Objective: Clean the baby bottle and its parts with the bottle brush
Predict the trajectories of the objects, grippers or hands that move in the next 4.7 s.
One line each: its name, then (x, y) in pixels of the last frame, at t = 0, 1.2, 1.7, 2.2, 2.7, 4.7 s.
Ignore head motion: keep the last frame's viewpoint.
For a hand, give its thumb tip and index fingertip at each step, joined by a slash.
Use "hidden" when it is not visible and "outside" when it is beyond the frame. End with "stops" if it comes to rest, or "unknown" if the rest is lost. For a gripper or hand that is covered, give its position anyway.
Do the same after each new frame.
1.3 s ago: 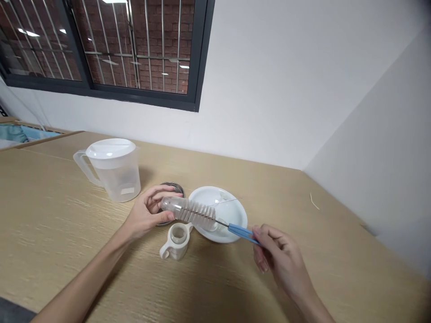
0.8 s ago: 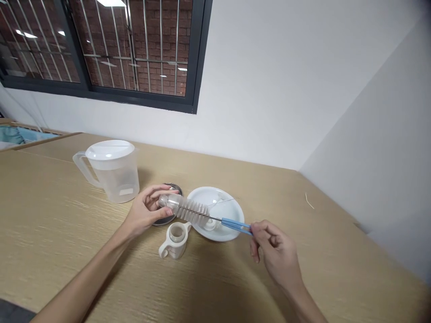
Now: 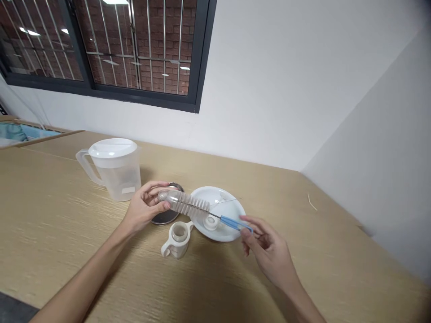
bottle brush with blue handle: (205, 211) (208, 214) (210, 217) (210, 210) (209, 213) (234, 196)
clear plastic bottle cap: (168, 198) (171, 203) (173, 207) (171, 202) (169, 201) (163, 190)
left hand: (172, 205)/(168, 186) (175, 215)/(173, 189) (177, 222)/(177, 192) (175, 216)/(173, 188) (173, 215)/(171, 188) (162, 189)/(161, 179)
right hand: (243, 230)/(241, 226) (242, 232)/(242, 225) (247, 226)/(245, 239) (246, 227)/(249, 220) (244, 229)/(246, 219) (251, 227)/(248, 223)

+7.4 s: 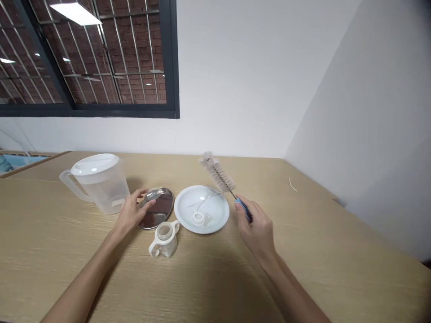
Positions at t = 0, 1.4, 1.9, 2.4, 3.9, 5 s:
bottle brush with blue handle: (226, 184) (229, 181) (235, 178) (236, 179) (218, 193) (203, 206)
clear plastic bottle cap: (147, 199) (163, 199) hidden hidden hidden hidden
white bottle collar ring: (199, 217) (199, 217) (199, 217) (199, 216) (174, 194) (171, 196)
left hand: (154, 199)/(149, 190) (155, 185)/(153, 187) (203, 193)/(195, 205) (198, 220)/(204, 208) (175, 197)/(176, 187) (172, 198)/(174, 188)
right hand: (238, 205)/(235, 196) (244, 201)/(238, 195) (248, 199)/(242, 194) (249, 199)/(243, 194) (234, 207)/(230, 202) (225, 216)/(219, 207)

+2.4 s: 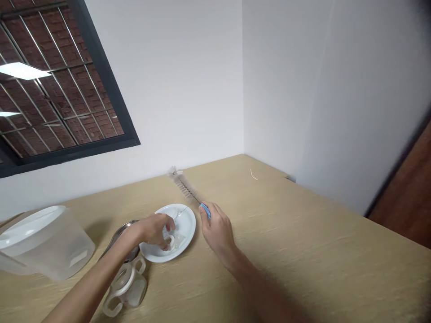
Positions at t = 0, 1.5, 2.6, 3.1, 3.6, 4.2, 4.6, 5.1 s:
bottle brush with blue handle: (189, 192) (176, 212) (161, 231) (164, 228) (162, 229) (166, 222) (160, 230) (163, 230)
white bottle collar ring: (169, 241) (134, 229) (131, 231) (132, 230) (127, 231) (124, 230) (128, 235) (130, 235)
left hand: (164, 248)/(172, 230) (131, 233)/(135, 220) (127, 235)/(133, 222) (128, 234)/(131, 223) (122, 232)/(126, 223) (118, 233)/(125, 223) (128, 245)/(126, 227) (129, 248)/(126, 230)
right hand: (203, 208)/(200, 204) (191, 221)/(189, 217) (181, 235)/(176, 227) (182, 235)/(177, 228) (180, 236)/(176, 229) (181, 232)/(179, 226) (178, 239)/(174, 232) (179, 240)/(175, 232)

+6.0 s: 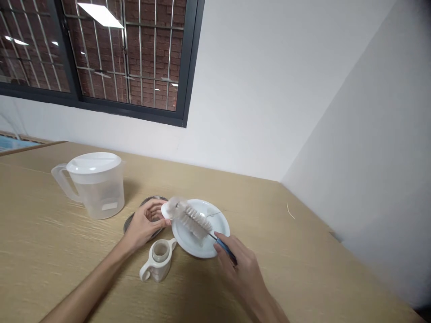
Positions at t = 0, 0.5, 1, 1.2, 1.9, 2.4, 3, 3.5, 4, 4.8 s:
bottle brush with blue handle: (203, 227) (204, 225) (208, 222) (212, 219) (211, 221) (209, 220) (217, 216) (214, 218) (214, 219) (209, 222)
left hand: (171, 220)/(167, 204) (171, 219)/(166, 202) (171, 219)/(167, 202) (172, 220)/(168, 203) (173, 219)/(169, 200) (172, 220)/(167, 202) (172, 219)/(167, 203) (170, 217)/(165, 204) (164, 206)/(167, 204) (163, 205)/(167, 202)
right hand: (220, 246)/(215, 234) (221, 243)/(217, 232) (224, 239)/(220, 229) (227, 240)/(223, 230) (226, 240)/(222, 228) (225, 240)/(221, 228) (230, 237)/(226, 227) (229, 239)/(226, 229) (228, 241)/(224, 230) (224, 241)/(221, 230)

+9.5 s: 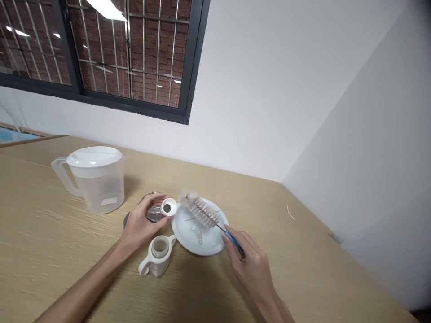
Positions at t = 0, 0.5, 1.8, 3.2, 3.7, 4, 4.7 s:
bottle brush with blue handle: (211, 219) (213, 219) (212, 219) (205, 227) (211, 220) (212, 217) (212, 215)
right hand: (227, 239)/(224, 227) (228, 238)/(225, 228) (227, 239)/(225, 228) (230, 242)/(221, 232) (236, 237)/(228, 226) stops

